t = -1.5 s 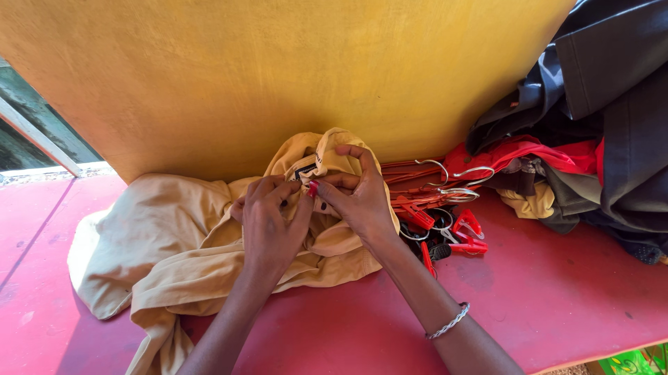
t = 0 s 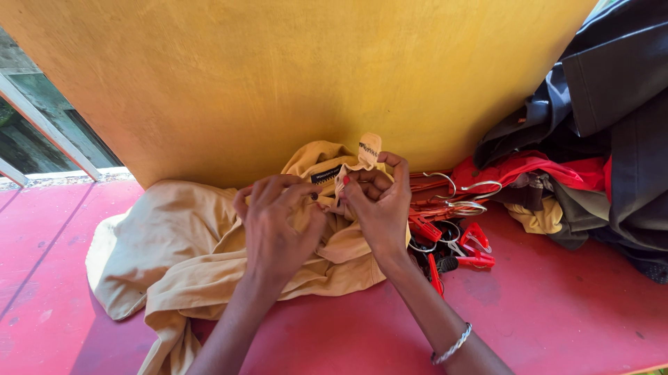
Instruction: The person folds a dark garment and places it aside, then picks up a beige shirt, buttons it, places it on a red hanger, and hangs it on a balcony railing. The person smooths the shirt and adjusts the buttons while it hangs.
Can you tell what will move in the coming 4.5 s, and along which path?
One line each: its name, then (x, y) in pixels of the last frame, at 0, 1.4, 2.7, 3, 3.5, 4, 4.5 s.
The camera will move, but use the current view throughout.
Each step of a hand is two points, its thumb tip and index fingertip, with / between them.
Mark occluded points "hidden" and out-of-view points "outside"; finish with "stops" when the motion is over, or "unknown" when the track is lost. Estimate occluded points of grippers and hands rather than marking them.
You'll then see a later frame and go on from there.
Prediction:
beige button shirt: (230, 255) (231, 256) (257, 278) (247, 258) (162, 263) (76, 241) (151, 251)
left hand: (317, 208)/(312, 188) (332, 216)/(328, 204) (240, 216)/(234, 194) (225, 201)/(207, 185) (75, 207)/(67, 188) outside (27, 243)/(28, 237)
right hand: (347, 182)/(371, 160) (344, 202)/(371, 170) (249, 189)/(255, 187) (232, 180)/(233, 175) (84, 185)/(88, 178) outside (33, 238)/(40, 228)

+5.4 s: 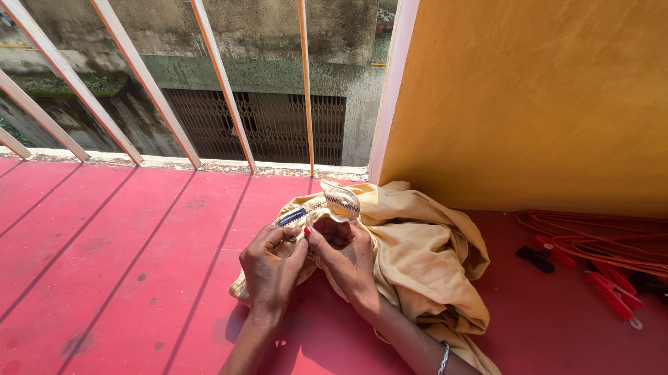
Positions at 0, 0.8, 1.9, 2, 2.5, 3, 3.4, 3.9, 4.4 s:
beige button shirt: (391, 255) (395, 255) (388, 247) (390, 247) (385, 248) (385, 251) (387, 252) (386, 241) (385, 241)
left hand: (304, 239)/(299, 232) (315, 240)/(311, 227) (283, 226)/(289, 223) (284, 228)/(290, 226) (281, 225)/(291, 232) (288, 225)/(296, 223) (294, 215)/(303, 218) (274, 204)/(274, 195) (299, 220)/(303, 219)
right hand: (313, 234)/(310, 228) (319, 222)/(321, 214) (303, 223)/(308, 208) (300, 224)/(307, 209) (295, 228)/(311, 214) (298, 227)/(310, 215) (301, 221)/(322, 206) (327, 209)/(346, 188) (312, 216)/(322, 205)

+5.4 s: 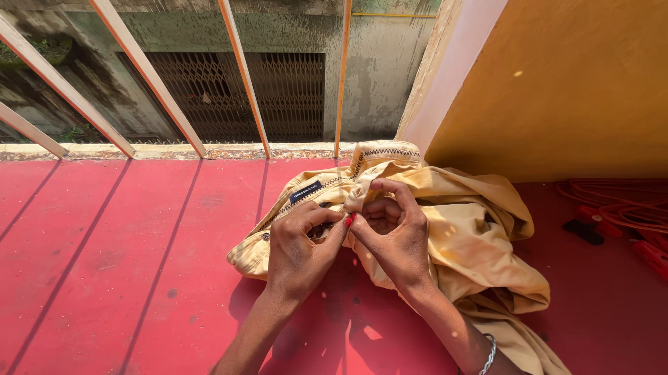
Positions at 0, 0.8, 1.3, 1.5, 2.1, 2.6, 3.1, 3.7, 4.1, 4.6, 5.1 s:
beige button shirt: (430, 231) (431, 233) (432, 236) (429, 236) (424, 235) (419, 236) (429, 233) (396, 242) (405, 243) stops
left hand: (342, 220)/(342, 216) (346, 229)/(344, 219) (345, 229)/(340, 220) (336, 227)/(334, 219) (333, 218)/(332, 213) (330, 209)/(330, 222) (321, 200)/(323, 200) (323, 199)/(315, 183) (441, 207)/(441, 161) (569, 217)/(566, 169) (614, 216)/(613, 173)
right hand: (355, 215)/(370, 185) (357, 219)/(377, 189) (352, 223)/(375, 189) (350, 224)/(371, 193) (342, 220)/(366, 192) (336, 228)/(364, 187) (369, 201)/(398, 169) (398, 232)/(404, 224) (460, 208)/(477, 174) (575, 219)/(589, 183) outside

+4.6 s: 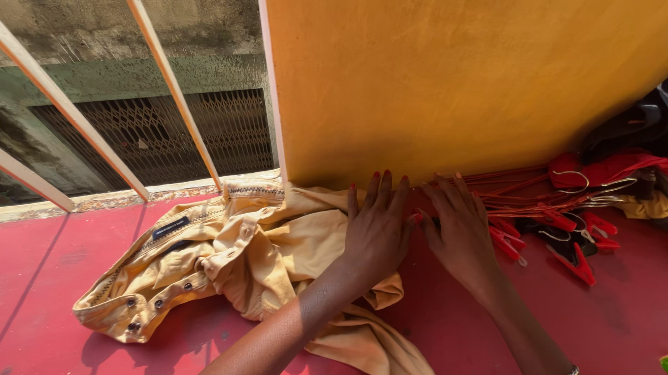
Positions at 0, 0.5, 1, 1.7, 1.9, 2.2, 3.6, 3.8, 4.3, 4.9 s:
beige button shirt: (266, 266) (266, 266) (266, 266) (266, 266) (266, 266) (266, 266) (266, 266) (257, 267) (193, 260) (174, 253)
red hanger with metal hook: hidden (516, 186) (515, 186) (500, 164) (458, 170) (390, 190) (241, 189) (257, 190) (230, 190) (248, 170)
left hand: (413, 217)/(402, 175) (469, 209)/(462, 172) (478, 205)/(464, 191) (401, 177)/(413, 178) (360, 163)/(373, 165) (287, 182)/(296, 184) (135, 220)/(111, 214) (165, 254)/(162, 246) (82, 177)/(88, 170) (45, 172)/(67, 148)
right hand: (425, 218)/(428, 184) (506, 197)/(507, 181) (514, 195)/(505, 188) (484, 142)/(513, 110) (449, 140)/(457, 120) (380, 163)/(384, 156) (236, 228)/(250, 146) (251, 227)/(252, 152) (244, 217)/(224, 151) (263, 197)/(244, 132)

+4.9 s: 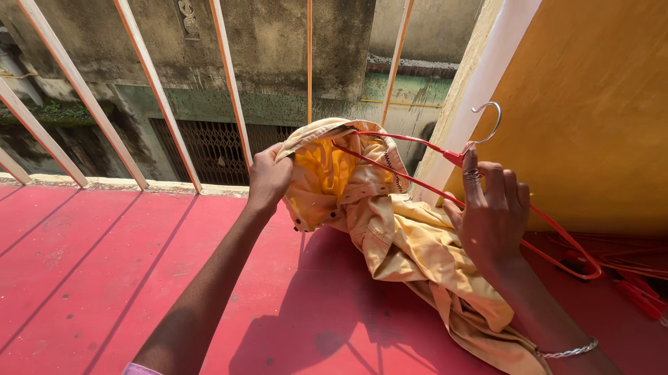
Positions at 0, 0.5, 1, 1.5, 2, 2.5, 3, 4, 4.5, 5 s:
beige button shirt: (397, 229) (393, 250) (387, 252) (380, 259) (373, 255) (361, 239) (362, 224) (344, 206) (324, 208) (298, 228)
red hanger with metal hook: (454, 180) (412, 207) (385, 211) (356, 207) (294, 189) (299, 180) (315, 166) (297, 117) (286, 126) (243, 118)
left hand: (284, 162)/(296, 148) (310, 163)/(312, 159) (296, 169)/(306, 169) (301, 188)/(293, 188) (237, 180)/(248, 190) (242, 169)/(242, 169) (261, 145)/(258, 143) (238, 103)/(231, 108) (229, 122)/(223, 114) (161, 115)/(159, 115)
right hand: (447, 204)/(466, 152) (411, 232)/(424, 179) (379, 238)/(394, 181) (353, 239)/(358, 177) (393, 194)/(382, 204) (395, 183)/(386, 179) (425, 171)/(416, 169) (395, 128)/(398, 125) (341, 166)/(339, 157) (433, 121)/(402, 137)

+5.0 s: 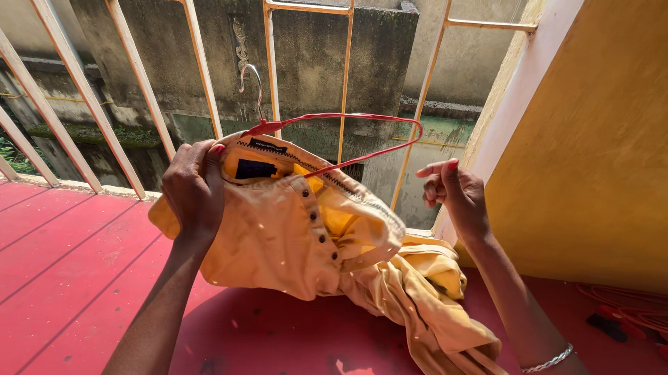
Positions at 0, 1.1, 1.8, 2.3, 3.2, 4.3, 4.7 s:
beige button shirt: (318, 240) (309, 251) (315, 258) (321, 250) (327, 253) (313, 276) (307, 275)
red hanger with metal hook: (282, 149) (298, 186) (316, 196) (351, 196) (352, 201) (289, 241) (245, 229)
left hand: (218, 143)/(216, 143) (236, 176)/(238, 177) (301, 159)/(298, 161) (242, 184)/(242, 174) (244, 157)/(249, 156) (268, 222)/(269, 218) (226, 212)/(227, 211)
right hand: (449, 160)/(421, 173) (424, 165)/(411, 170) (374, 193)/(389, 164) (388, 190)/(380, 182) (404, 198)/(393, 187) (357, 202)/(340, 203) (317, 227)/(316, 222)

